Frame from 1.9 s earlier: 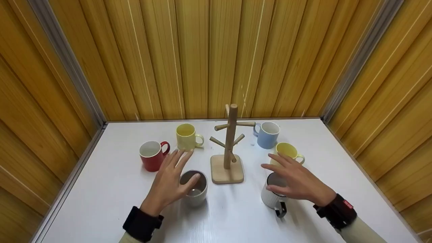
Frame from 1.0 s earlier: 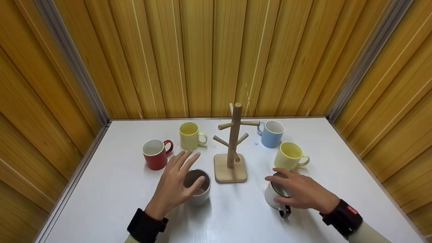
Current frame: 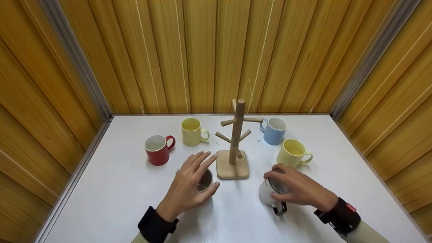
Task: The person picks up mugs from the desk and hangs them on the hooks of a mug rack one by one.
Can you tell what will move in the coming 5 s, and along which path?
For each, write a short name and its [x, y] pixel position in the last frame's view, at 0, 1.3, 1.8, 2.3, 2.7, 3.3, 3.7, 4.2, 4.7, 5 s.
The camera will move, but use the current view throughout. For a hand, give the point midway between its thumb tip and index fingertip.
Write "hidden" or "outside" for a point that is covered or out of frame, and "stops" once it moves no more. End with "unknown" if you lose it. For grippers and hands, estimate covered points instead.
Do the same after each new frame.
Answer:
white ribbed mug with black handle: [272, 192] [252, 186] [249, 187] [249, 187] [248, 184] [248, 180] [248, 175] [246, 172] [245, 170] [244, 169]
left hand: [221, 172] [248, 193] [248, 193] [246, 192] [247, 189] [247, 184] [244, 178] [241, 176] [240, 173] [239, 172]
right hand: [271, 189] [259, 174] [257, 175] [260, 172] [259, 179] [259, 173] [256, 167] [255, 163] [253, 159] [252, 158]

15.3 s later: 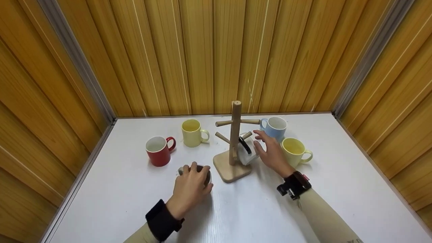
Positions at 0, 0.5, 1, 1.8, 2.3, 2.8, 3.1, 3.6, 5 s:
gray-beige mug: [199, 182] [201, 182] [201, 181] [201, 177] [203, 171] [206, 169] [210, 169] [218, 170] [233, 175]
left hand: [214, 178] [214, 183] [217, 177] [213, 174] [212, 170] [213, 169] [215, 170] [222, 173] [235, 176]
right hand: [258, 139] [259, 140] [259, 141] [261, 142] [262, 144] [257, 149] [251, 153] [246, 158] [251, 165]

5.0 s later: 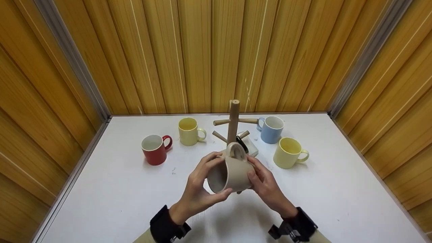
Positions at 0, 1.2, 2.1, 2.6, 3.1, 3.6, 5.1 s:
left hand: [232, 176] [228, 177] [229, 178] [228, 177] [228, 176] [228, 172] [224, 166]

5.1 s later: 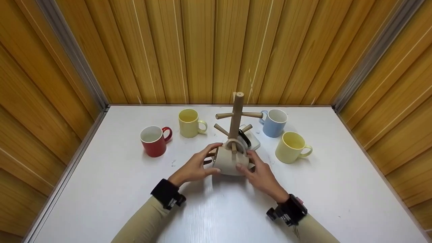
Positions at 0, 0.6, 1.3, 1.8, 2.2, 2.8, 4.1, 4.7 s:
right hand: [243, 161] [241, 160] [242, 160] [242, 160] [244, 159] [245, 159] [241, 144] [237, 141]

